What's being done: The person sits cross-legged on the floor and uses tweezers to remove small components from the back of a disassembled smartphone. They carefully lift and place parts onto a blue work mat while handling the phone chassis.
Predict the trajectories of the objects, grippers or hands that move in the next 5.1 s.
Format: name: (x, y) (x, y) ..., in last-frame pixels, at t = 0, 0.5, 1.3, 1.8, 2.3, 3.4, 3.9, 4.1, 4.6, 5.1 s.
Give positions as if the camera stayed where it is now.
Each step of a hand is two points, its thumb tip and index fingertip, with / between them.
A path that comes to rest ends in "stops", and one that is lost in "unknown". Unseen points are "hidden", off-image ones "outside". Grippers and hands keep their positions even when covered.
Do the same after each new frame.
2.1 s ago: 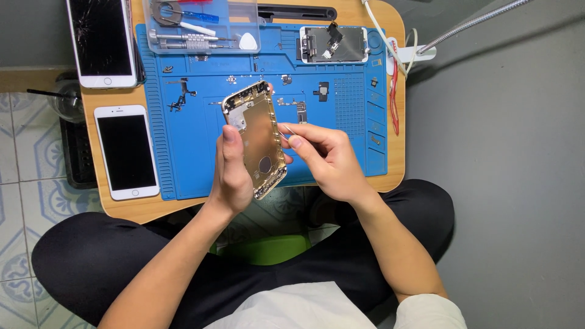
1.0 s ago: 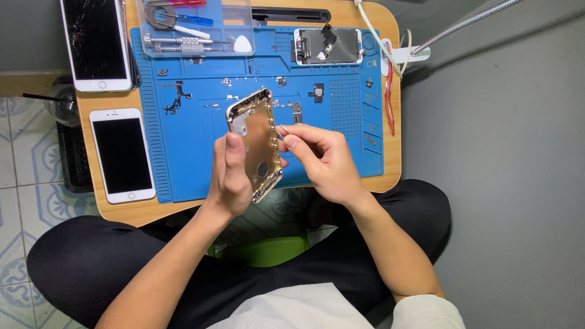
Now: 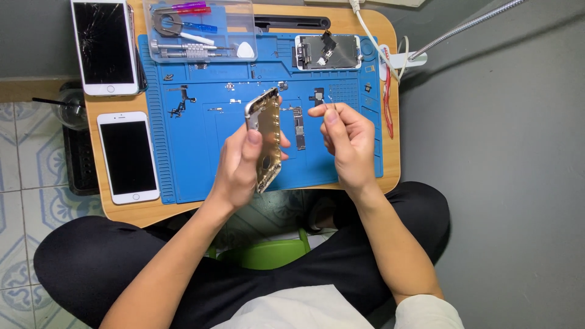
gold phone chassis: (266, 140) (269, 137) (266, 91) (236, 124) (226, 132) (262, 132) (275, 147) (279, 154) stops
curved metal tweezers: (333, 119) (336, 132) (322, 118) (287, 179) (298, 161) (334, 123) (304, 133) (303, 135) (301, 135) (297, 135)
left hand: (256, 129)/(288, 143) (290, 156)/(281, 109) (209, 84)/(220, 66) (221, 117)/(207, 82) (193, 113)/(245, 102) (235, 113)/(260, 97) (250, 128)/(273, 103) (256, 134)/(281, 107) (259, 136)/(282, 106) (260, 141)/(281, 110)
right hand: (328, 111)/(310, 114) (302, 128)/(303, 132) (303, 109)/(300, 118) (278, 153)/(267, 157) (267, 171)/(278, 146) (322, 113)/(315, 94) (297, 126)/(293, 122) (296, 126)/(290, 121) (295, 128)/(287, 122) (294, 129)/(283, 122)

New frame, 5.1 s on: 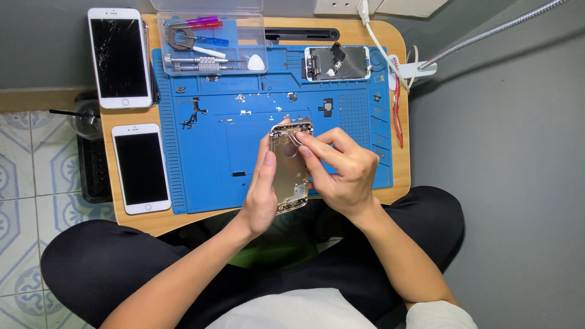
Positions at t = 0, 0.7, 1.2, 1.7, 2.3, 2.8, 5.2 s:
gold phone chassis: (291, 166) (287, 167) (287, 166) (287, 164) (302, 176) (299, 169) (379, 271)
curved metal tweezers: (309, 150) (303, 151) (301, 151) (335, 144) hidden hidden hidden
left hand: (272, 156)/(293, 124) (269, 158)/(285, 125) (266, 158)/(281, 125) (267, 151)/(285, 131) (292, 154)/(316, 168) (288, 148)/(304, 164) (376, 254)/(379, 263)
right hand: (306, 143)/(295, 136) (298, 146)/(289, 137) (295, 146)/(286, 137) (315, 140)/(323, 118) (317, 149)/(321, 139) (314, 222)/(348, 205) unknown

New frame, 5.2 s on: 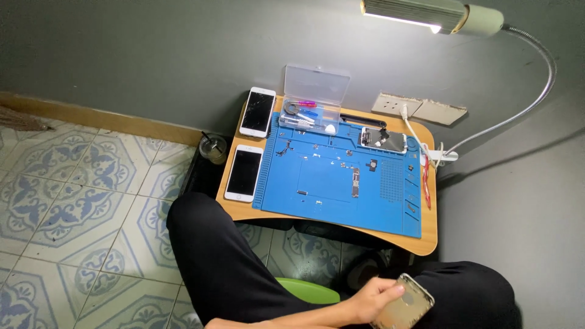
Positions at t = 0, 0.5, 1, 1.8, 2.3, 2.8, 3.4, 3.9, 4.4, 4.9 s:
gold phone chassis: (402, 305) (381, 293) (353, 267) (354, 174) (331, 175) (327, 186) (326, 181) stops
curved metal tweezers: hidden hidden hidden hidden (387, 147) (368, 160) (344, 169) (339, 171) stops
left hand: (401, 286)/(403, 299) (381, 269)/(368, 283) (349, 243)/(352, 250) (352, 151)/(370, 170) (335, 161)/(325, 143) (320, 163)/(328, 157) (314, 161)/(328, 156) (318, 163)/(332, 156) stops

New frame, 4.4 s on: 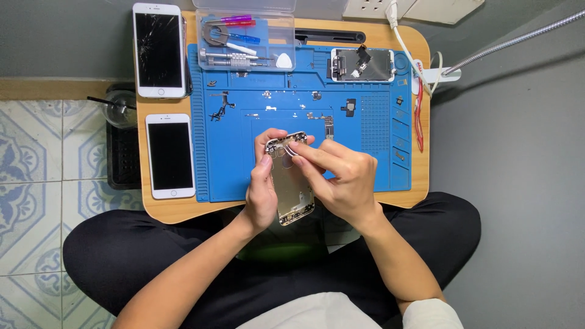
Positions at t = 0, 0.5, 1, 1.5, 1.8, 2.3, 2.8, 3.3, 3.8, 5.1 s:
curved metal tweezers: (301, 160) (299, 160) (299, 161) (299, 161) (299, 159) (299, 159) (298, 158) (298, 161) (298, 160) (373, 158)
right hand: (299, 156)/(289, 146) (298, 157)/(288, 147) (298, 158)/(288, 148) (298, 158)/(288, 148) (297, 158)/(288, 149) (298, 157)/(289, 147) (297, 158)/(287, 147) (298, 159)/(287, 147) (298, 158)/(287, 146) (337, 165)/(349, 140)

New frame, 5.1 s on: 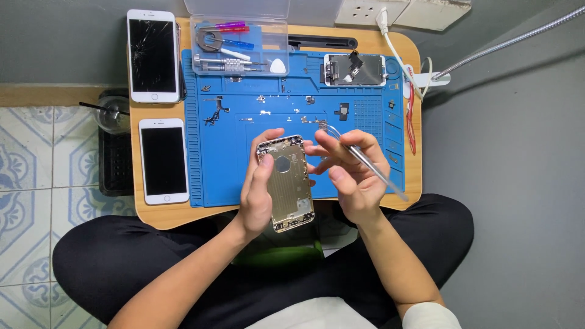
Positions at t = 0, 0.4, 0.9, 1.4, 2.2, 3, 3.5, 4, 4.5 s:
gold phone chassis: (286, 184) (288, 186) (288, 186) (288, 188) (289, 190) (291, 190) stops
curved metal tweezers: (365, 161) (342, 179) (327, 191) (324, 194) (328, 193) (333, 187) (336, 184) (340, 177) (340, 175)
left hand: (264, 158)/(279, 136) (280, 165)/(289, 140) (282, 165)/(291, 141) (283, 167)/(291, 143) (285, 172)/(294, 149) (289, 170)/(300, 145) (287, 167)/(297, 145) (291, 169)/(303, 148) (291, 167)/(303, 147)
right hand: (329, 168)/(341, 143) (309, 169)/(310, 163) (301, 172)/(302, 166) (298, 172)/(299, 167) (303, 174)/(299, 170) (305, 172)/(301, 168) (305, 168)/(302, 169) (310, 165)/(306, 172) (310, 166)/(306, 173)

